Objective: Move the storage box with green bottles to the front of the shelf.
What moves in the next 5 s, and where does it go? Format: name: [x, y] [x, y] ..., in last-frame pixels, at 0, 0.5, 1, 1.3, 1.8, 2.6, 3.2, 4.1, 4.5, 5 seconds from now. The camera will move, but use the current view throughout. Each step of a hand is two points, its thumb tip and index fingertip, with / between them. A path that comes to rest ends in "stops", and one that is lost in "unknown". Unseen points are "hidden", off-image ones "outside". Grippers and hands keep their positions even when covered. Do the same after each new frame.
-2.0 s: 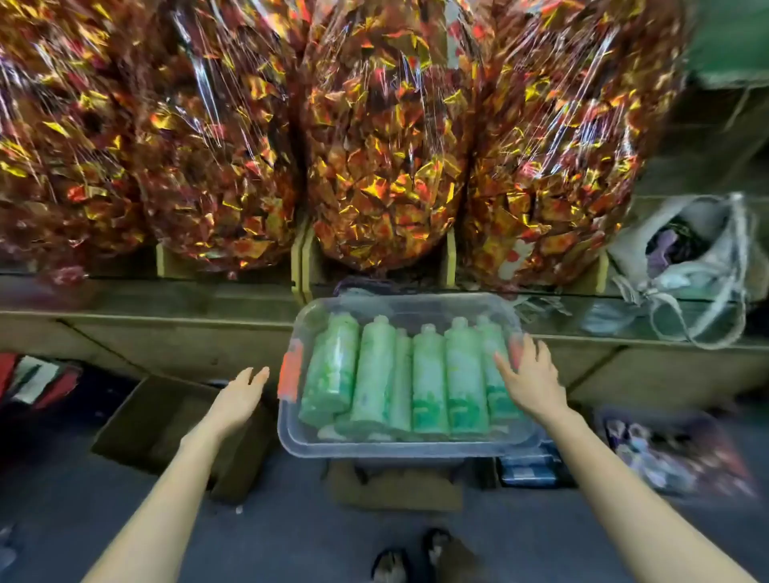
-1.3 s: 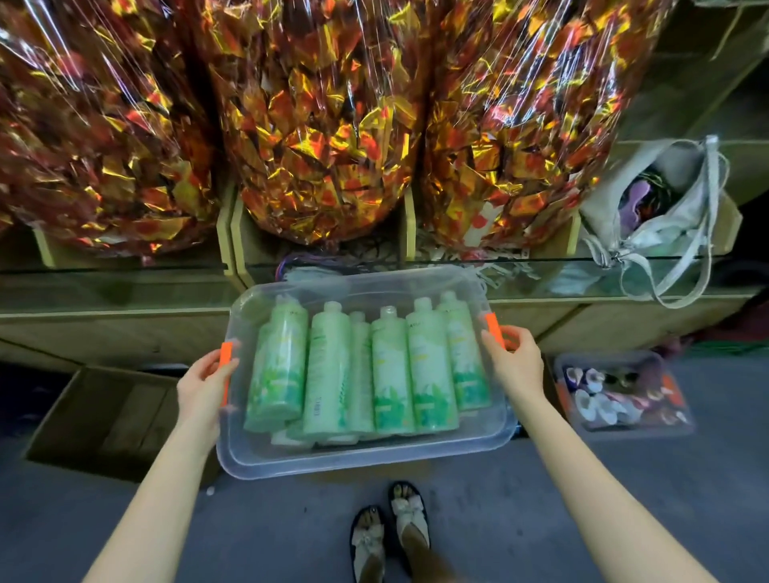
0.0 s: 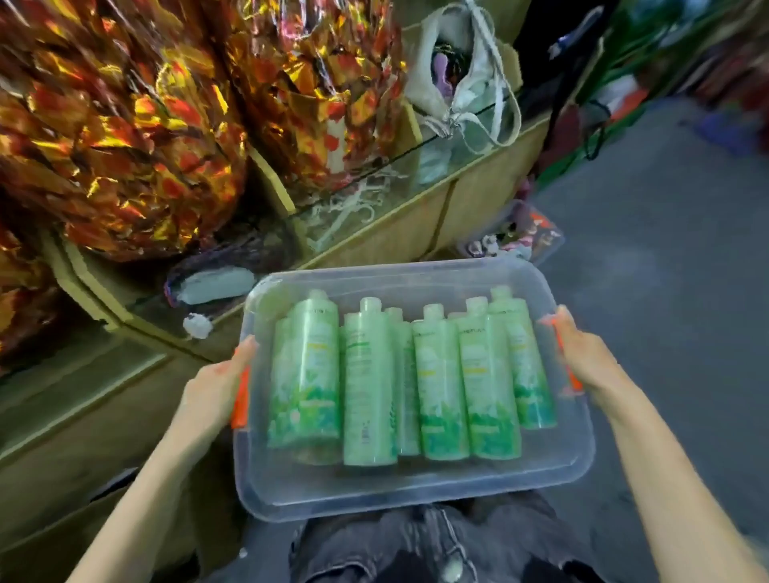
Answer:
clear storage box of green bottles: [411, 387] [535, 406] [673, 354] [732, 332] outside outside outside outside outside outside
green bottle with leaf print: [369, 385] [496, 387] [634, 335] [693, 314] [768, 241] outside outside outside outside outside
green bottle with leaf print: [488, 381] [615, 462] [758, 406] outside outside outside outside outside outside outside
left hand: [253, 332]/[259, 379] [443, 280]/[415, 322] [596, 238]/[568, 270] [671, 212]/[630, 243] outside/[724, 176] outside outside outside outside outside
right hand: [555, 307]/[538, 323] [731, 441]/[682, 435] outside outside outside outside outside outside outside outside

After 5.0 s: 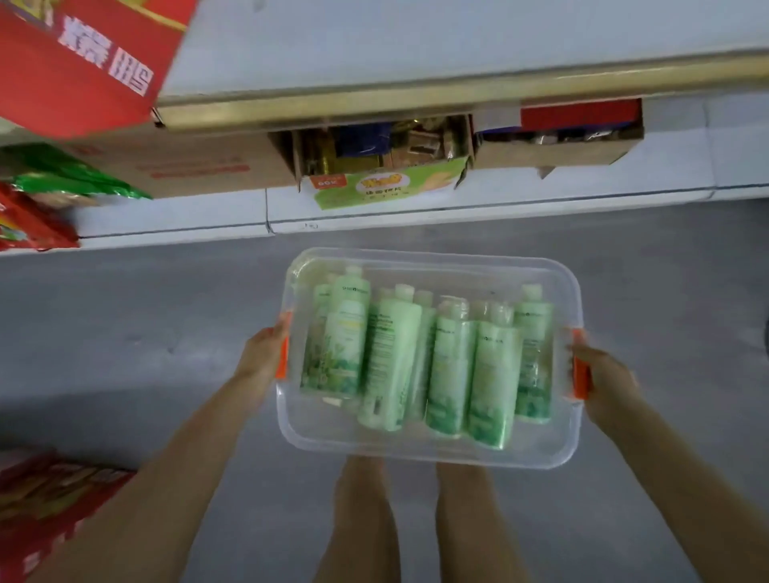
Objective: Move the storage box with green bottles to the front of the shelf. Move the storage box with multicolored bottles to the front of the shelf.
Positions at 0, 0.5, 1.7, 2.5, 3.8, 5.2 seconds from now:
clear storage box of green bottles: [430, 358] [399, 308] [393, 281] [393, 281] [393, 281] hidden
green bottle with leaf print: [392, 361] [379, 310] [378, 281] [378, 281] [378, 281] hidden
green bottle with leaf print: [494, 377] [440, 317] [431, 285] [431, 285] [431, 285] hidden
left hand: [287, 309]/[295, 340] [308, 285]/[315, 306] [321, 259]/[310, 245] [163, 79]/[89, 8] unknown
right hand: [567, 342]/[568, 353] [484, 288]/[483, 299] [457, 259]/[468, 254] [498, 68]/outside unknown

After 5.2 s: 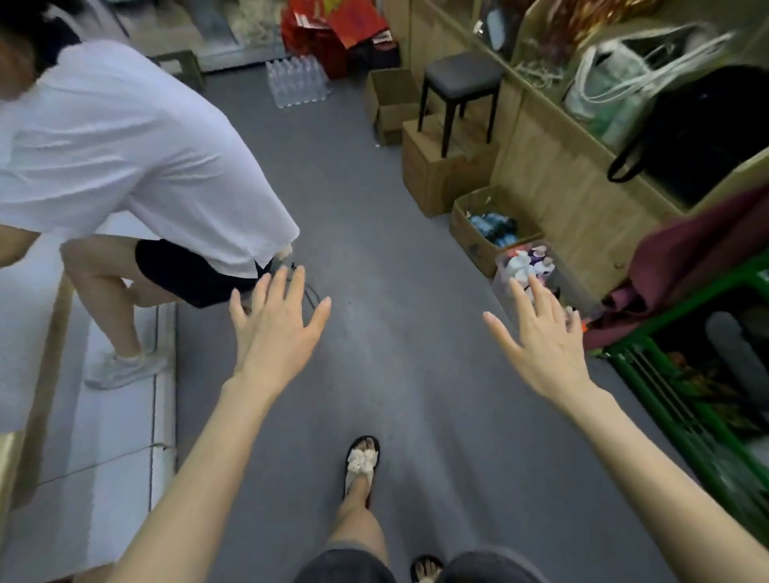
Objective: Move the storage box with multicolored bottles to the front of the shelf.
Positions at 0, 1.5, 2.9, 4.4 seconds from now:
clear storage box of multicolored pump bottles: [538, 279] [538, 279] [538, 279] [532, 296]
left hand: [324, 298]/[295, 262] [524, 141]/[520, 133] [509, 251]/[500, 255] [504, 256]/[504, 263]
right hand: [490, 316]/[515, 281] [609, 208]/[637, 214] [560, 316]/[560, 334] [567, 345]/[551, 340]

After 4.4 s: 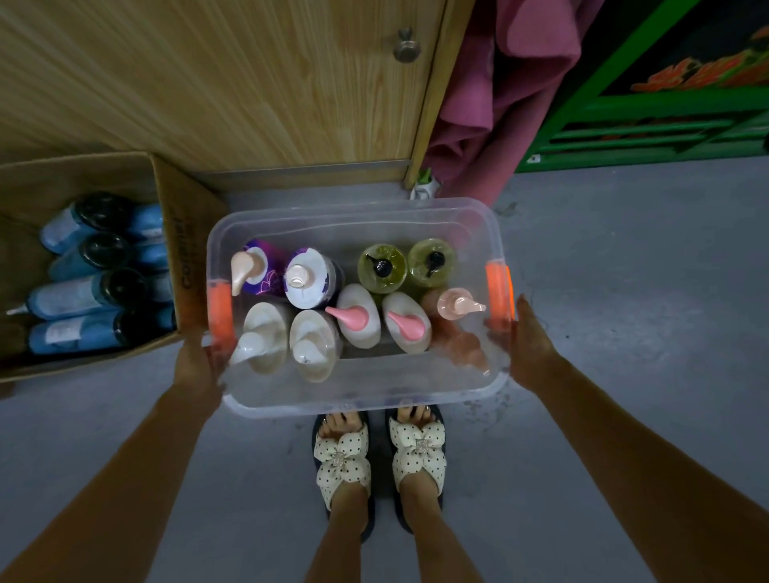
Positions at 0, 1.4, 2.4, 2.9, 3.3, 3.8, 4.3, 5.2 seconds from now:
clear storage box of multicolored pump bottles: [358, 308] [492, 407] outside outside outside outside outside outside
left hand: [204, 324]/[229, 333] [293, 303]/[290, 327] outside outside outside outside outside outside
right hand: [521, 300]/[484, 317] [725, 404]/[703, 475] outside outside outside outside outside outside

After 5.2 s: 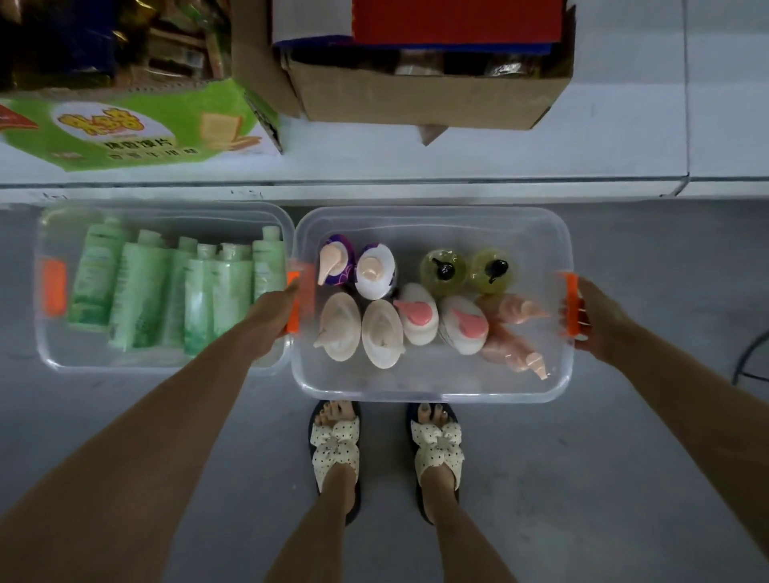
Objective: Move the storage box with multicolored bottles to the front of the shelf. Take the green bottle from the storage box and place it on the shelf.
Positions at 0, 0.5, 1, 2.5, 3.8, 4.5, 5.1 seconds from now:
clear storage box of multicolored pump bottles: [433, 304] [429, 281] [440, 285] stops
green bottle with leaf print: [139, 292] [139, 292] [139, 292] [139, 292] [139, 292] [131, 285] outside
left hand: [298, 274]/[306, 302] [309, 266]/[307, 288] [330, 268]/[330, 276] outside outside outside outside/[6, 283]
right hand: [561, 278]/[557, 298] [564, 242]/[545, 261] [554, 256]/[550, 279] [257, 427]/[317, 350] [127, 314]/[186, 299] [95, 319]/[160, 309] outside

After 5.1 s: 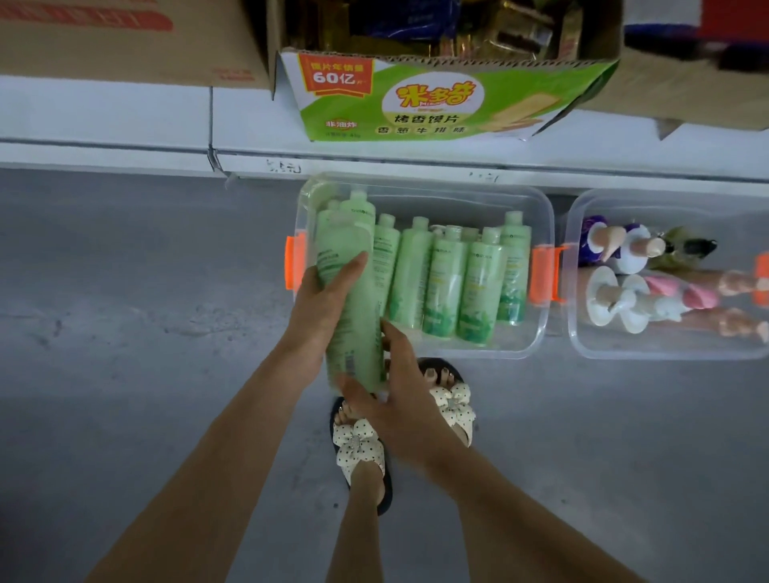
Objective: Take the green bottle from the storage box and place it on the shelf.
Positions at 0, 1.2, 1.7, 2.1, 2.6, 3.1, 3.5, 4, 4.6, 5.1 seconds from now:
green bottle with leaf print: [350, 301] [377, 288] [383, 299] hidden hidden hidden hidden hidden hidden hidden
left hand: [366, 254]/[357, 257] [395, 251]/[389, 252] [371, 234]/[419, 247] unknown
right hand: [331, 372]/[366, 319] [450, 293]/[496, 268] [488, 295]/[475, 270] unknown

